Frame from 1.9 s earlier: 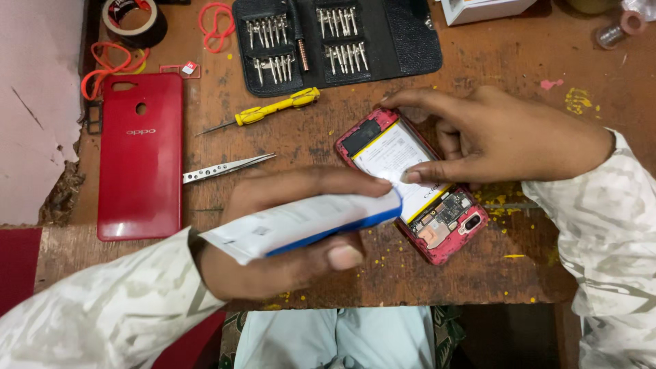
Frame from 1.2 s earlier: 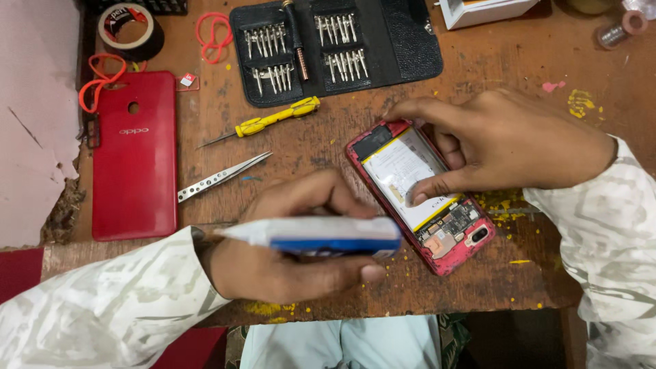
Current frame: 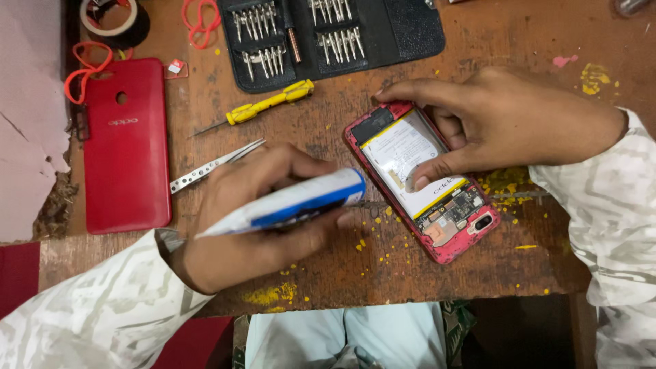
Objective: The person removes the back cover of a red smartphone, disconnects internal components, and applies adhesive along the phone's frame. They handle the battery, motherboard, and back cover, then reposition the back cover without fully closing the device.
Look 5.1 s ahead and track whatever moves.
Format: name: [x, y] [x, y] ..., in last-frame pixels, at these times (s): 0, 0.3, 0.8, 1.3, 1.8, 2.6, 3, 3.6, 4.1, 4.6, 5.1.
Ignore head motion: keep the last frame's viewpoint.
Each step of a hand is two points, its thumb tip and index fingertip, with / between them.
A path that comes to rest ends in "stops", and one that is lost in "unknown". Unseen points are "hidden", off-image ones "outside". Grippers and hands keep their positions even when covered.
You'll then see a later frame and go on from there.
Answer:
white and blue glue tube: [289, 204] [289, 200] [293, 203] [294, 204] [292, 197] [288, 189] [286, 184] [279, 178] [287, 194] [298, 214] [303, 224]
left hand: [337, 222]/[328, 177] [331, 216]/[309, 183] [330, 221]/[317, 181] [331, 223]/[318, 184] [328, 215]/[318, 178] [336, 194]/[313, 167] [335, 191]/[309, 164] [325, 187]/[302, 157] [330, 206]/[313, 172] [328, 226]/[320, 183] [340, 233]/[326, 195]

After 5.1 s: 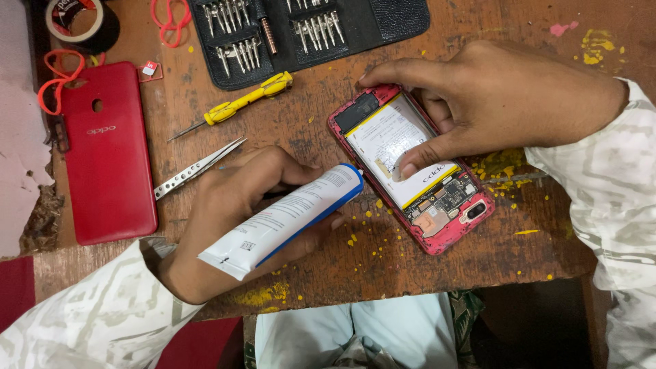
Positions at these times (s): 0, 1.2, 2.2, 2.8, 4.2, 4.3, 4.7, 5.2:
white and blue glue tube: [284, 220] [276, 202] [282, 219] [283, 216] [284, 216] [284, 218] [288, 230] [288, 230]
left hand: [324, 228]/[306, 190] [316, 216]/[299, 175] [321, 225]/[304, 182] [319, 227]/[305, 184] [322, 226]/[304, 184] [324, 231]/[308, 185] [328, 238]/[314, 192] [327, 241]/[318, 197]
right hand: [402, 177]/[367, 77] [399, 174]/[367, 76] [398, 172]/[370, 74] [394, 172]/[371, 72] [395, 168]/[372, 72] stops

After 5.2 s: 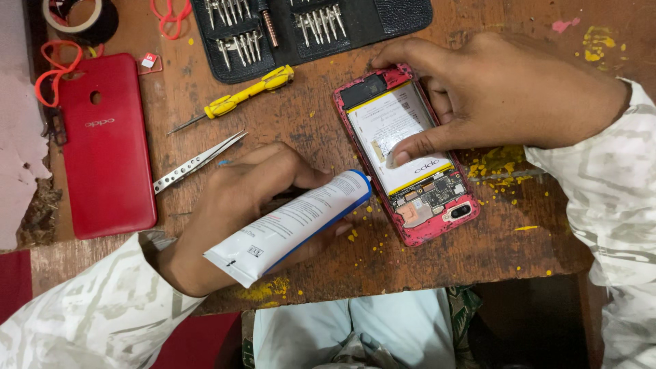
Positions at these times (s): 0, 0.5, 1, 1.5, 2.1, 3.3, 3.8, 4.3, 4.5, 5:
white and blue glue tube: [290, 227] [292, 238] [294, 241] [288, 226] [294, 242] [292, 222] [294, 222] [294, 232] stops
left hand: [330, 237]/[321, 193] [329, 242]/[325, 196] [335, 245]/[328, 202] [330, 229]/[320, 187] [333, 243]/[322, 195] [327, 228]/[316, 189] [324, 231]/[318, 190] [328, 240]/[332, 195] [324, 239]/[326, 191] [333, 237]/[335, 195]
right hand: [395, 162]/[375, 62] [394, 161]/[375, 61] [395, 159]/[376, 60] [393, 159]/[375, 59] [394, 161]/[377, 64] [404, 149]/[404, 54] [406, 149]/[407, 53] stops

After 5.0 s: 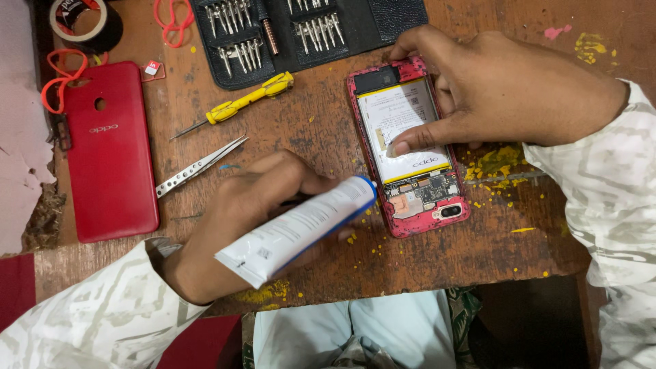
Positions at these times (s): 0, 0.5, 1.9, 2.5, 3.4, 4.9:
white and blue glue tube: [297, 230] [296, 231] [299, 238] [297, 229] [298, 243] [301, 249]
left hand: [335, 237]/[338, 195] [329, 238]/[329, 192] [331, 247]/[338, 201] [330, 239]/[339, 195] [333, 259]/[365, 208] [331, 257]/[357, 215]

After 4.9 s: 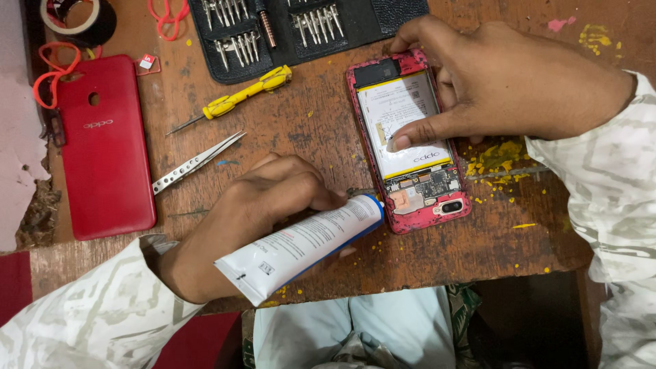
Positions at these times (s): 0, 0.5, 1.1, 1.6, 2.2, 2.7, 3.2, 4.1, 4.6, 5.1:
white and blue glue tube: [300, 246] [300, 254] [301, 255] [303, 268] [302, 269] [303, 274] [301, 269] [278, 238] [265, 208] [272, 195]
red smartphone with exposed battery: [408, 141] [407, 142] [408, 141] [407, 142] [406, 142] [407, 141] [408, 140] [426, 139] [419, 139] [423, 143]
left hand: [331, 254]/[357, 212] [326, 257]/[342, 216] [327, 264]/[344, 218] [328, 261]/[344, 224] [328, 266]/[346, 229] [329, 271]/[358, 235] [327, 262]/[344, 228] [323, 255]/[316, 211] [313, 214]/[306, 175] [310, 207]/[301, 163]
right hand: [405, 142]/[408, 48] [406, 142]/[408, 49] [405, 142]/[409, 49] [404, 143]/[408, 50] [403, 143]/[405, 53] [402, 142]/[408, 52] [402, 140]/[410, 50] [463, 215]/[376, 123] [424, 217]/[375, 128] [435, 213]/[386, 123]

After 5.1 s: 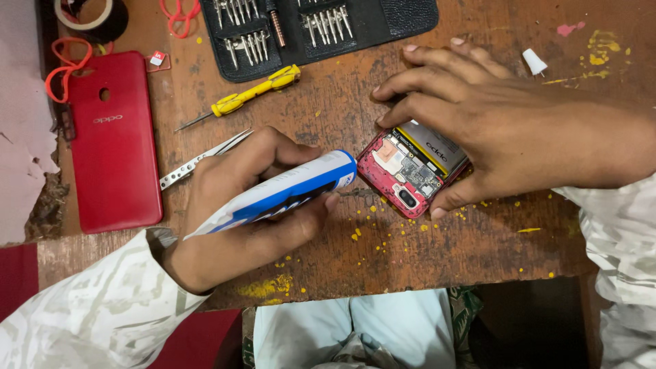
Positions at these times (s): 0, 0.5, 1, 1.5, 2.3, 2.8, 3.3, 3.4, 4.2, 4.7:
white and blue glue tube: [279, 193] [277, 196] [279, 195] [283, 203] [280, 201] [282, 205] stops
left hand: [317, 206]/[308, 162] [317, 213]/[309, 172] [317, 213]/[309, 171] [319, 224]/[315, 184] [316, 217]/[308, 178] [319, 223]/[315, 182] [321, 228]/[320, 187] stops

